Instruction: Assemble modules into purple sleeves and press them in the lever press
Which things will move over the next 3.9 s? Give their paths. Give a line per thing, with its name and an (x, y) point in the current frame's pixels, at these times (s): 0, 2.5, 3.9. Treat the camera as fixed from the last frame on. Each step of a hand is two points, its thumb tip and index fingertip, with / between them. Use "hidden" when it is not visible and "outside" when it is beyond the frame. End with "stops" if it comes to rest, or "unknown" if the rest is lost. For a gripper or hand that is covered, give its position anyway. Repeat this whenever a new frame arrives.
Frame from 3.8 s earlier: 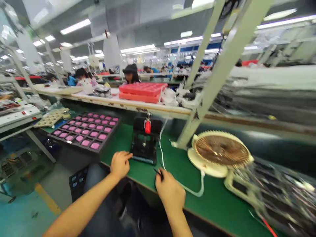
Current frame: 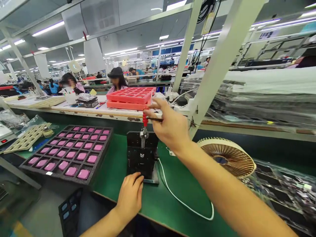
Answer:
black tweezers: (155, 119) hidden (181, 185)
right hand: (149, 115)/(150, 106) (97, 143)/(97, 147) unknown

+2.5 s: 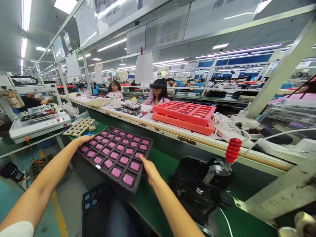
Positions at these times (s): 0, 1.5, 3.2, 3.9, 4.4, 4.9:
small module with yellow-edged battery: hidden hidden (136, 152) (136, 152) (140, 154) (144, 157)

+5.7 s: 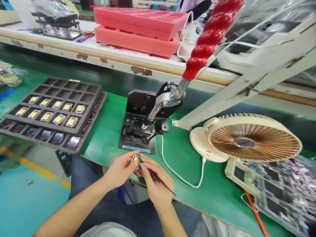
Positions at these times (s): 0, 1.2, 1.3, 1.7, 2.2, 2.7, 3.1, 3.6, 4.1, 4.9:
black tweezers: (159, 180) hidden hidden (152, 182) (151, 178) (152, 185) (150, 182) (154, 189) (197, 168) outside
small module with yellow-edged battery: (136, 161) (126, 156) (129, 158) (134, 163) (132, 163) (133, 163) (132, 162) (133, 161) (131, 160) (133, 165)
thin white adhesive liner ring: hidden hidden hidden hidden hidden hidden hidden hidden (172, 149) (166, 128)
left hand: (142, 161)/(142, 152) (130, 160)/(131, 150) (132, 161)/(131, 149) (139, 164)/(139, 156) (139, 164)/(140, 158) (139, 163)/(140, 157) (139, 164)/(141, 156) (136, 164)/(139, 154) (134, 160)/(136, 152) (141, 173)/(137, 158)

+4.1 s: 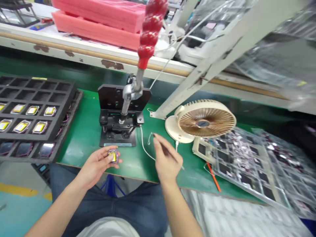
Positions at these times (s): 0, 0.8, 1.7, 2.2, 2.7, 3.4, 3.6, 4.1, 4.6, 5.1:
black tweezers: (167, 151) (268, 208) (282, 171) (154, 208) (145, 200) (187, 236) outside outside outside (158, 215)
small module with yellow-edged battery: (113, 156) (119, 162) (140, 177) (138, 171) (132, 171) (149, 201) (155, 210) (167, 226) (160, 213) (139, 192)
purple sleeve cover: hidden hidden hidden hidden hidden hidden hidden hidden outside (144, 184)
thin white adhesive liner ring: (150, 138) (144, 119) stops
left hand: (115, 155)/(117, 147) (122, 167)/(119, 153) (142, 174)/(141, 163) (134, 168)/(132, 160) (132, 175)/(128, 164) (148, 195)/(144, 184) (158, 209)/(152, 194) (169, 223)/(165, 210) (157, 211)/(160, 195) (138, 201)/(136, 178)
right hand: (153, 142)/(152, 139) (250, 191)/(235, 187) (275, 171)/(269, 168) (142, 185)/(139, 184) (136, 181)/(134, 179) (176, 212)/(175, 207) outside outside outside (147, 193)/(148, 188)

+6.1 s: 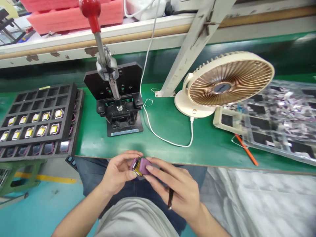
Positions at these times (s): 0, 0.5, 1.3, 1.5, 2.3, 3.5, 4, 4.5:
black tweezers: (170, 196) (158, 195) (151, 184) (145, 185) (183, 110) (163, 152) hidden hidden
small module with yellow-edged battery: (137, 167) (136, 165) (132, 162) (132, 164) (120, 122) hidden hidden hidden
small module with yellow-edged battery: (55, 129) (55, 129) (55, 129) (55, 129) (55, 129) hidden (56, 129) (61, 143)
purple sleeve cover: (144, 165) (138, 163) (133, 161) (133, 163) (120, 121) hidden hidden hidden
left hand: (137, 175)/(137, 157) (138, 174)/(135, 155) (129, 159)/(129, 152) (131, 162)/(129, 153) (120, 125)/(126, 119) (56, 128)/(57, 127) (59, 129)/(57, 124) (62, 144)/(62, 132)
right hand: (150, 174)/(147, 167) (147, 174)/(140, 168) (138, 169)/(138, 159) (136, 170)/(134, 168) (159, 89)/(149, 103) (131, 135)/(133, 140) unknown

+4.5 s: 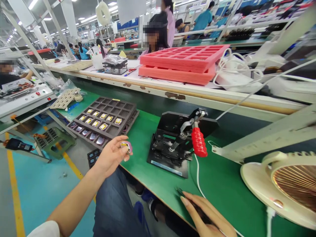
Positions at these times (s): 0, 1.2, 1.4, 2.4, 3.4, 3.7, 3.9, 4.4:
black tweezers: hidden (202, 233) (192, 228) outside (272, 213) (267, 204) (265, 207) (301, 227)
small module with yellow-edged battery: (126, 147) (159, 183) (162, 188) (168, 186) (180, 205) (215, 225) (235, 215) (238, 218)
thin white adhesive liner ring: hidden hidden hidden (199, 201) (225, 188) (227, 190) stops
left hand: (127, 148)/(127, 138) (167, 182)/(166, 179) (173, 192)/(171, 181) (171, 184)/(174, 178) (179, 200)/(180, 193) (217, 215)/(220, 215) (248, 211)/(247, 212) (244, 207)/(248, 211)

